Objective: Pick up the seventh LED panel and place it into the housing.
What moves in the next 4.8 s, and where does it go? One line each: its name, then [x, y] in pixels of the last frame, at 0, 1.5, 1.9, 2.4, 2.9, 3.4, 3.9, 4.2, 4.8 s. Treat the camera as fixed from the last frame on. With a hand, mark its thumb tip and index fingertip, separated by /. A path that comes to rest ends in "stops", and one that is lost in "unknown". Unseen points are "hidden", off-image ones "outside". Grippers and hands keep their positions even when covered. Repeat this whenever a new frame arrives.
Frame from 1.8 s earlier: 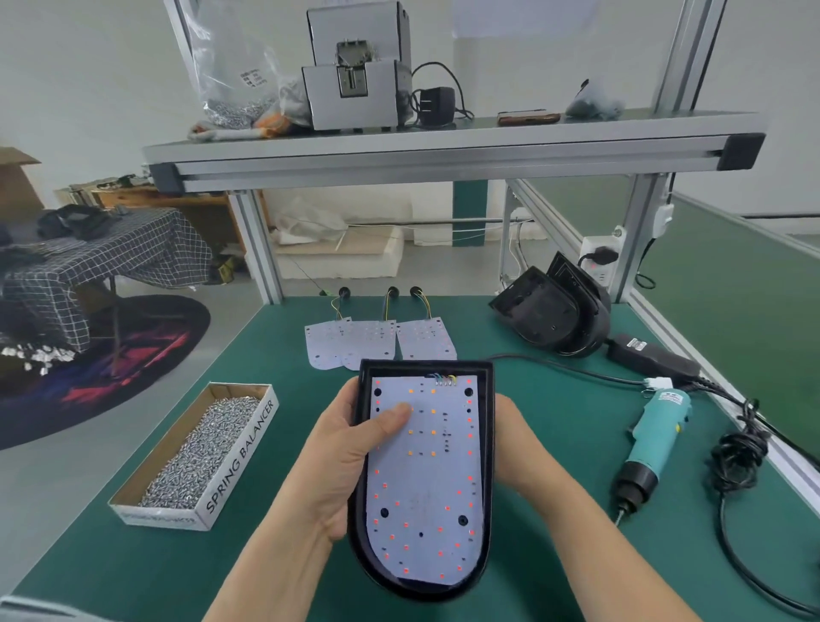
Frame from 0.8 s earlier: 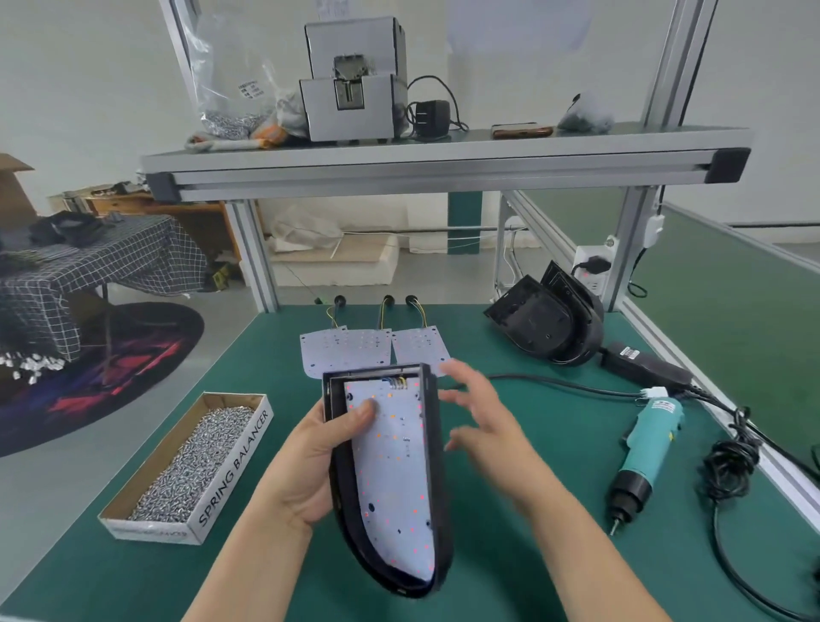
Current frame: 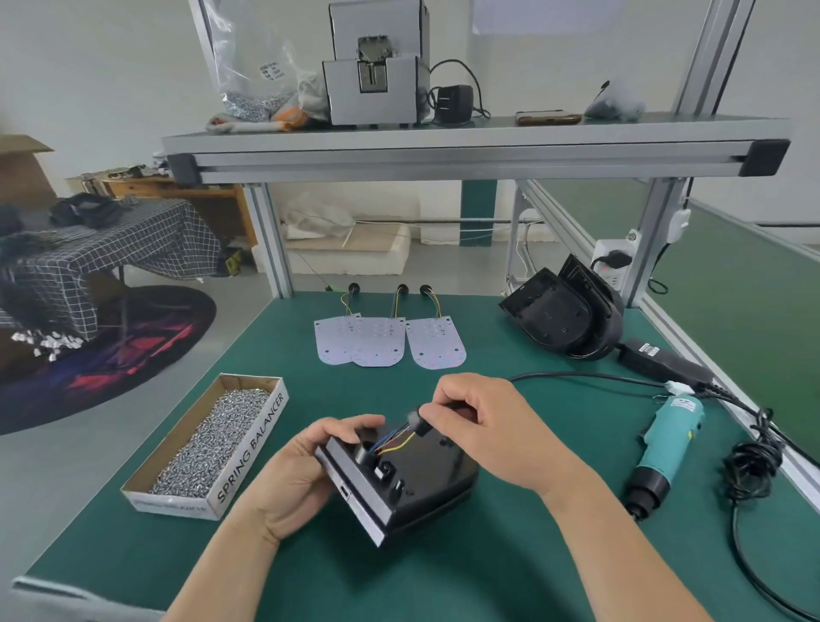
black housing with white LED panel and cable: [404, 477] [407, 461] [400, 394] hidden hidden hidden hidden hidden hidden
left hand: [351, 474]/[358, 444] [403, 416]/[416, 402] [365, 351]/[358, 302] unknown
right hand: [420, 409]/[445, 429] [419, 373]/[423, 379] [421, 363]/[446, 388] [431, 360]/[414, 353] unknown

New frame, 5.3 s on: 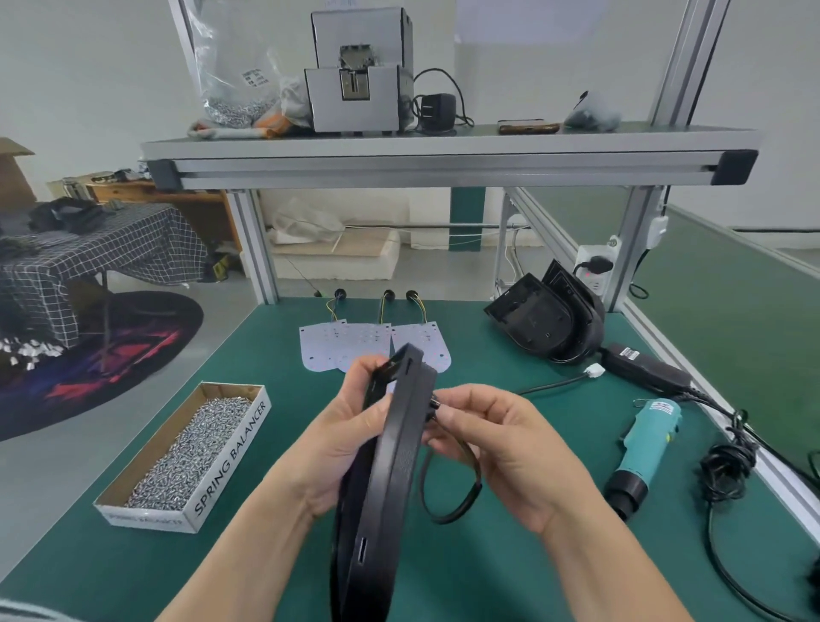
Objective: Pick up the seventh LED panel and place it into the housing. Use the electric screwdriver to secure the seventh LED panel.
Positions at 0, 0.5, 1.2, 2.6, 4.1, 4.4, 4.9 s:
black housing with white LED panel and cable: [384, 485] [403, 498] [443, 475] [410, 442] [453, 460] stops
left hand: [398, 406]/[397, 382] [420, 430]/[405, 381] [443, 443]/[438, 409] [391, 385]/[366, 368] [218, 431]/[221, 439] [219, 429]/[217, 439] [214, 406]/[213, 414]
right hand: [440, 419]/[422, 409] [444, 429]/[424, 407] [430, 470]/[419, 400] [478, 413]/[457, 400] [489, 451]/[489, 438] stops

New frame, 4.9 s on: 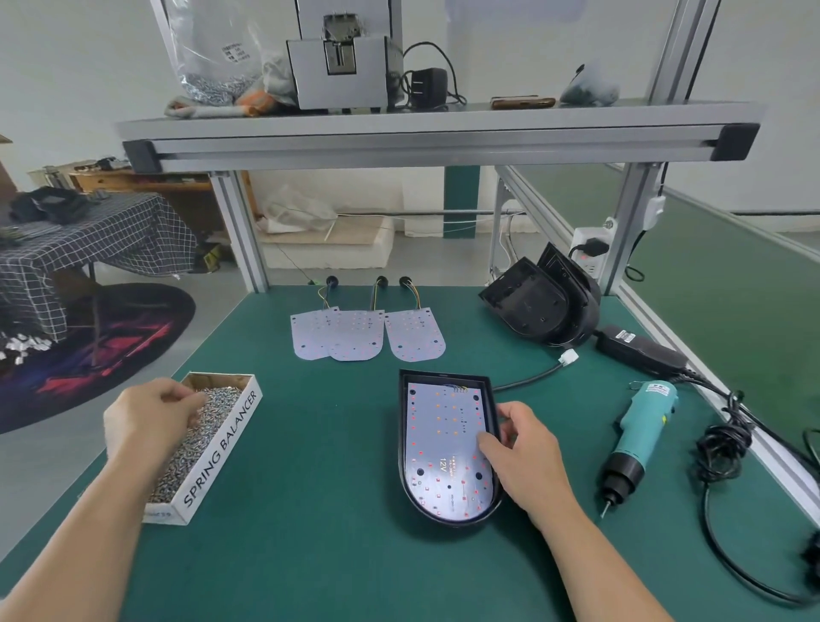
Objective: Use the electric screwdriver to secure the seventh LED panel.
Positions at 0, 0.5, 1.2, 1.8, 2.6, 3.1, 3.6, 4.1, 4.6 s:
teal electric screwdriver: [639, 437] [639, 437] [639, 437] [637, 434] [611, 361] [599, 348] [603, 348] stops
few small silver screws: hidden [200, 406] [447, 434] [460, 428] [477, 420] stops
left hand: [203, 397]/[202, 404] [212, 379]/[213, 385] [457, 404]/[471, 412] [479, 424]/[479, 415] [470, 420]/[472, 416] [468, 422]/[472, 416] [467, 422]/[469, 415] [470, 423]/[471, 416] [478, 424]/[467, 405]
right hand: [484, 437]/[484, 423] [483, 435]/[485, 423] [474, 430]/[480, 420] [614, 433]/[669, 435] [587, 329]/[596, 341] [567, 324]/[577, 334] [571, 324]/[579, 336] stops

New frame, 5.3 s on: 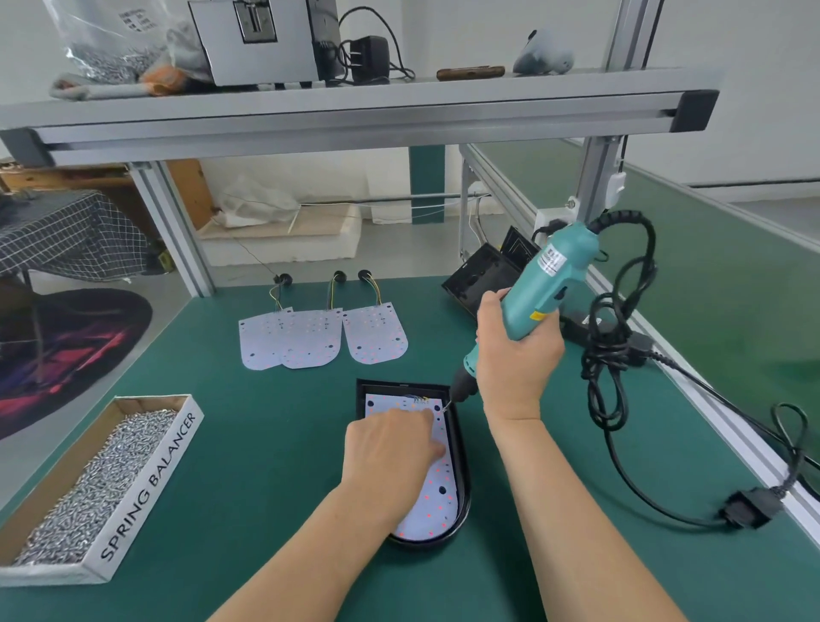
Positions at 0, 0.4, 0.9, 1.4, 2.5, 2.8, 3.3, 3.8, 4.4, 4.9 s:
black housing with white LED panel and cable: [414, 460] [414, 461] [415, 460] [414, 461] [389, 473] [389, 473] [389, 473] [389, 473] [395, 457] [418, 457]
teal electric screwdriver: [529, 305] [510, 309] [496, 310] [576, 346] [606, 400] [602, 400] [602, 407] [598, 408] [586, 386] [522, 375]
left hand: [430, 426]/[412, 430] [431, 427]/[417, 430] [432, 427]/[415, 430] [438, 436]/[422, 432] [410, 478]/[415, 477] [409, 492]/[412, 482] [413, 471]/[415, 477] [429, 475]/[419, 462] [389, 443]/[335, 460] [404, 449]/[397, 445]
right hand: [492, 291]/[502, 297] [476, 302]/[483, 308] [461, 304]/[479, 324] [543, 314]/[545, 331] [590, 352]/[576, 374] [585, 354]/[574, 376] [581, 357]/[574, 381] [584, 362]/[576, 377] [558, 346]/[559, 367] [471, 350]/[478, 369]

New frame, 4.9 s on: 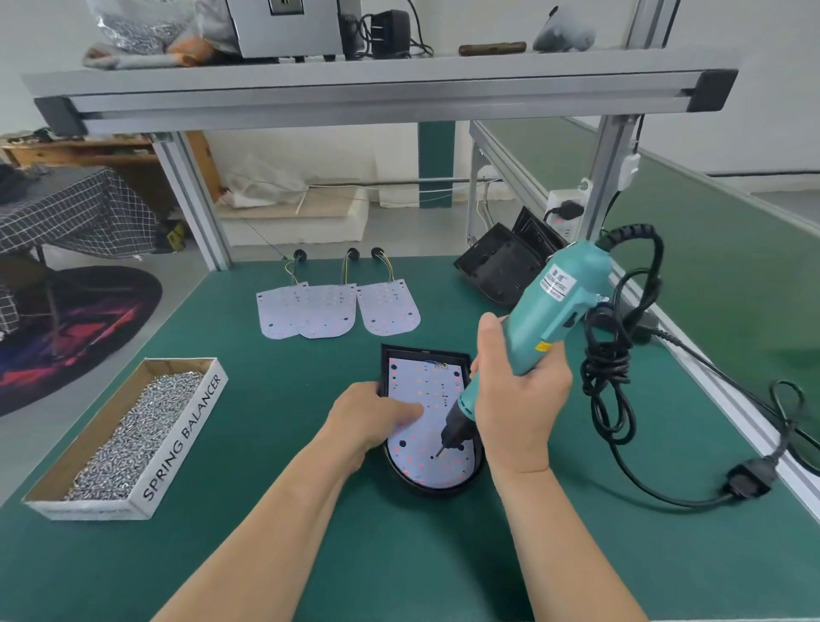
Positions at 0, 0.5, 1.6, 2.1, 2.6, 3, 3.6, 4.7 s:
teal electric screwdriver: [536, 336] [510, 333] [588, 329] [601, 363] [603, 363] [601, 360] [594, 354] [606, 353]
few small silver screws: hidden hidden hidden hidden [406, 427] [419, 429] [417, 429] [429, 420]
left hand: [418, 412]/[411, 409] [423, 410]/[412, 408] [419, 405]/[396, 414] [356, 412]/[366, 401] [399, 424]/[411, 414] [413, 434]/[422, 432] [422, 424]/[429, 422] [396, 400]/[424, 414]
right hand: [488, 313]/[495, 330] [470, 319]/[480, 338] [552, 292]/[554, 312] [589, 319]/[577, 341] [594, 317]/[575, 340] [591, 314]/[577, 340] [571, 309]/[564, 329] [583, 315]/[578, 327]

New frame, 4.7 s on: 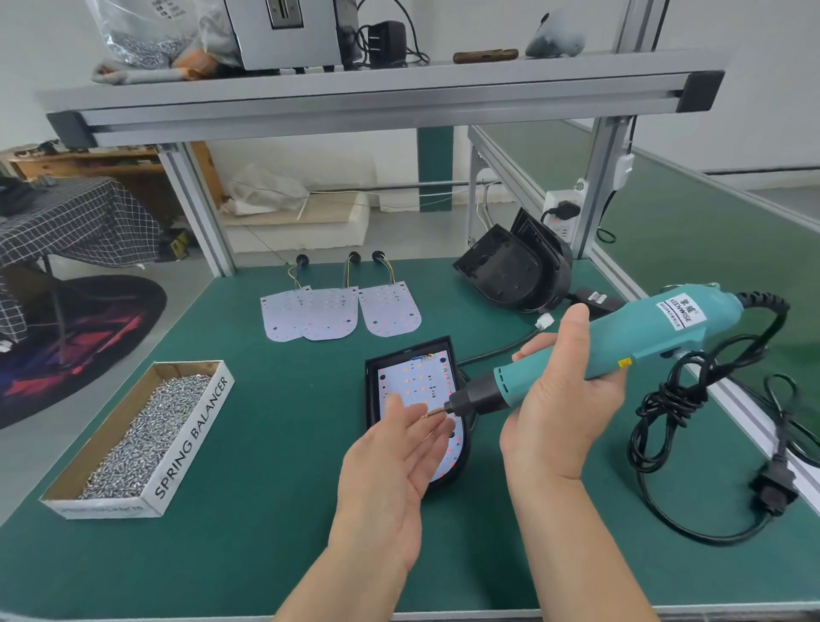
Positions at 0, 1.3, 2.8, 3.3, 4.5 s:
black housing with white LED panel and cable: [418, 410] [437, 420] [436, 420] [441, 418] [436, 409]
teal electric screwdriver: [600, 346] [468, 264] [439, 265] [517, 258] [600, 368]
left hand: [399, 396]/[426, 409] [431, 395]/[427, 397] [430, 399]/[424, 400] [430, 398]/[425, 398] [403, 383]/[405, 399]
right hand: [576, 310]/[573, 322] [433, 254]/[442, 271] [405, 263]/[426, 281] [486, 233]/[493, 246] [498, 361]/[496, 358]

